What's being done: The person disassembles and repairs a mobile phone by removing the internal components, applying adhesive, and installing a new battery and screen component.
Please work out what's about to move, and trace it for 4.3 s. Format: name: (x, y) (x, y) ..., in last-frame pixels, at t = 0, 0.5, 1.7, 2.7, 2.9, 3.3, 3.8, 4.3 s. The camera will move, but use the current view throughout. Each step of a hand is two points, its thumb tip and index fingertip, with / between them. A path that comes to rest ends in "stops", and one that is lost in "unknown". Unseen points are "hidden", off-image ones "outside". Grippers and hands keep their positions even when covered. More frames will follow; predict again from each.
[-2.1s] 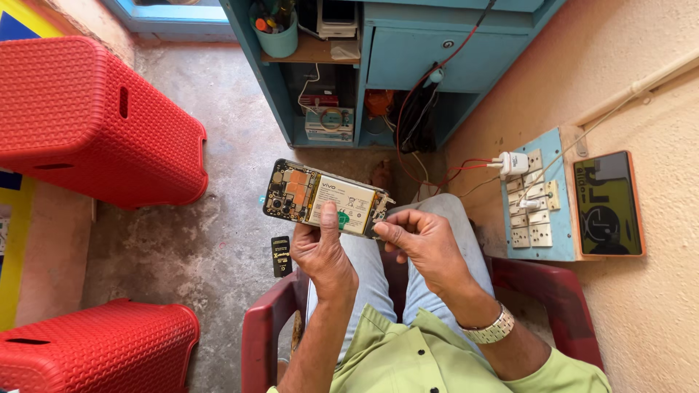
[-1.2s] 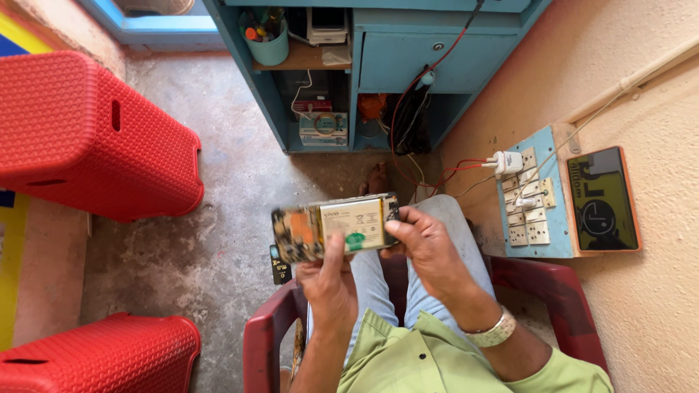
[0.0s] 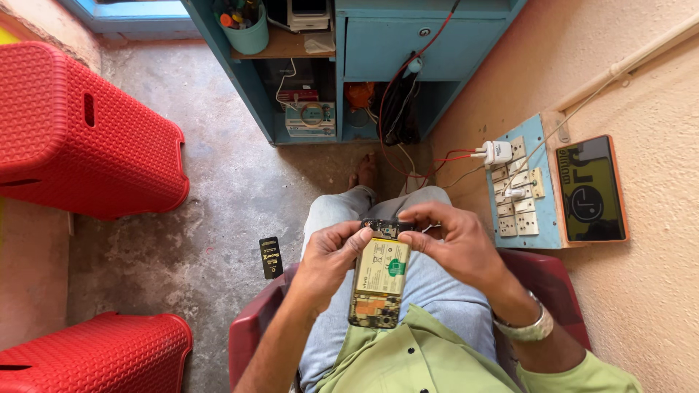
left hand: (367, 232)/(380, 230) (377, 242)/(381, 232) (360, 231)/(371, 226) (379, 245)/(380, 226) (368, 232)/(377, 230) (368, 233)/(376, 232) (378, 255)/(381, 238) (358, 223)/(366, 225)
right hand: (404, 238)/(401, 218) (394, 238)/(393, 220) (394, 236)/(397, 216) (397, 230)/(392, 218) (394, 232)/(390, 219) (389, 234)/(383, 229) (388, 235)/(385, 230) (384, 223)/(373, 222)

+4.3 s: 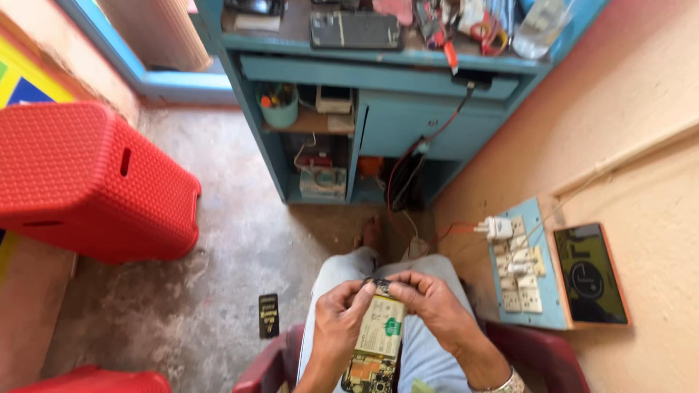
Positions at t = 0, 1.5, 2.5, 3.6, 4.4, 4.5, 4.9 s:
opened smartphone with exposed battery: (378, 334) (390, 323) (395, 329) (386, 328) (374, 320) (373, 318) (370, 312)
left hand: (371, 287)/(377, 289) (379, 286)/(385, 288) (359, 297)/(383, 283) (374, 291)/(379, 289) (359, 288)/(366, 286) (357, 286)/(364, 285) (355, 280)/(367, 280)
right hand: (395, 289)/(384, 286) (391, 285)/(391, 279) (393, 283)/(388, 281) (392, 292)/(392, 285) (379, 282)/(375, 284) (377, 280)/(373, 284) (375, 275)/(372, 279)

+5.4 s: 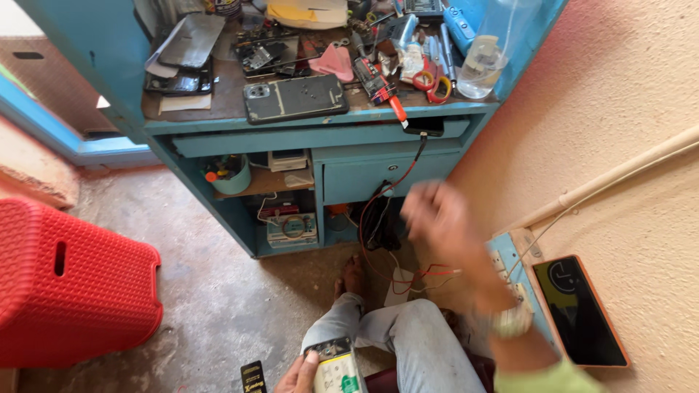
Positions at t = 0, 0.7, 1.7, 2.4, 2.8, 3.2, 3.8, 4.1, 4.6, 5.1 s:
opened smartphone with exposed battery: (336, 373) hidden hidden hidden (332, 379) (333, 380) (336, 380) (335, 381) (334, 381) outside
small gray precision screwdriver: hidden hidden hidden hidden hidden hidden (326, 66) (320, 66) (317, 62) (348, 247)
right hand: (410, 203)/(411, 200) (426, 95)/(430, 86) (362, 51)/(388, 26) (388, 6)/(395, 16) (379, 9)/(383, 21) (367, 23)/(378, 19) (314, 74)/(326, 70) (313, 84)/(314, 79) (308, 76)/(315, 72) (332, 264)/(336, 264)

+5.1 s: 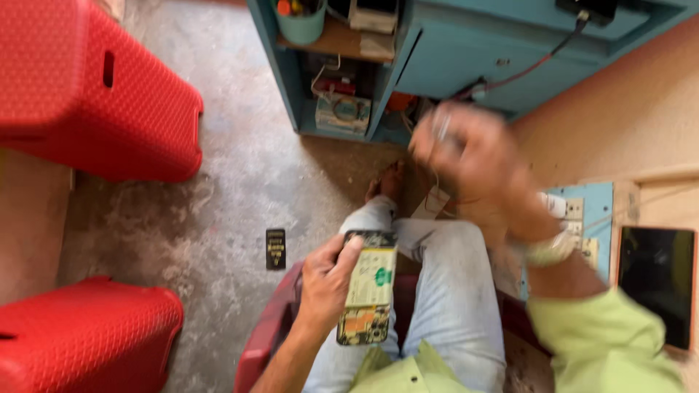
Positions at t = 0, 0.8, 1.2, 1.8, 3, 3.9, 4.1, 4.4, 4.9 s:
opened smartphone with exposed battery: (368, 287) (400, 350) (396, 351) (401, 348) (395, 340) (394, 350) (393, 349) (391, 346) (388, 344)
small gray precision screwdriver: (442, 128) (446, 290) (454, 287) (444, 271) (453, 295) (446, 310) stops
left hand: (358, 240)/(362, 258) (414, 298)/(403, 311) (421, 307)/(399, 313) (421, 300)/(401, 316) (402, 289)/(412, 295) (406, 297)/(415, 288) stops
right hand: (416, 142)/(419, 145) (419, 291)/(419, 279) (428, 295)/(424, 282) (424, 288)/(417, 280) (445, 303)/(445, 282) (435, 318)/(439, 297) stops

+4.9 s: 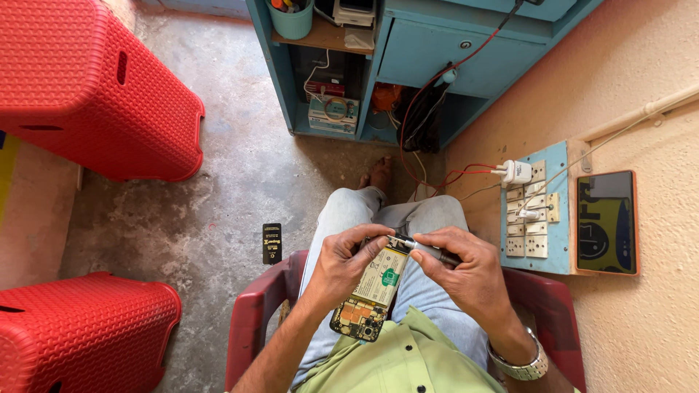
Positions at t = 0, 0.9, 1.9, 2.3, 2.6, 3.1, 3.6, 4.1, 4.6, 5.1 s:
opened smartphone with exposed battery: (372, 286) (374, 280) (373, 288) (376, 287) (377, 287) (373, 288) (373, 286) (373, 282) (376, 275) (387, 237)
small gray precision screwdriver: (426, 250) (414, 248) (426, 249) (429, 247) (429, 248) (427, 249) (433, 253) (413, 249) stops
left hand: (384, 241)/(392, 235) (384, 245)/(378, 201) (379, 239)/(387, 232) (383, 236)/(391, 228) (388, 238)/(396, 228) (388, 239)/(396, 232) (389, 244)/(392, 219) (387, 243)/(380, 200) stops
right hand: (417, 255)/(417, 237) (405, 255)/(409, 234) (415, 255)/(420, 235) (421, 255)/(428, 236) (420, 254)/(425, 235) (419, 258)/(422, 236) (422, 259)/(427, 238) (404, 256)/(407, 237) (400, 253)/(406, 237) (395, 257)/(408, 241)

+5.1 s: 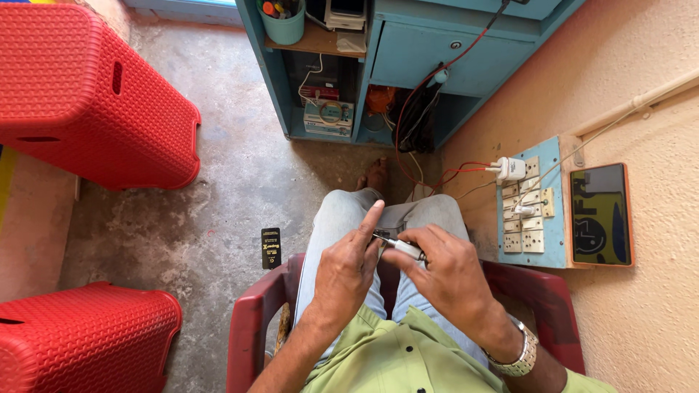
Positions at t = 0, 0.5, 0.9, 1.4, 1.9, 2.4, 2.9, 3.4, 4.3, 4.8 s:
small gray precision screwdriver: (406, 249) (403, 248) (393, 245) (406, 248) (396, 243) (394, 242) (399, 242) (395, 241) (396, 241) (401, 245)
right hand: (392, 256)/(405, 240) (395, 249)/(403, 244) (393, 247)/(399, 239) (394, 254)/(403, 233) (389, 245)/(398, 224) (389, 242)/(398, 223) (388, 249)/(397, 214) (388, 236)/(394, 214) (388, 241)/(393, 216) (385, 251)/(394, 217)

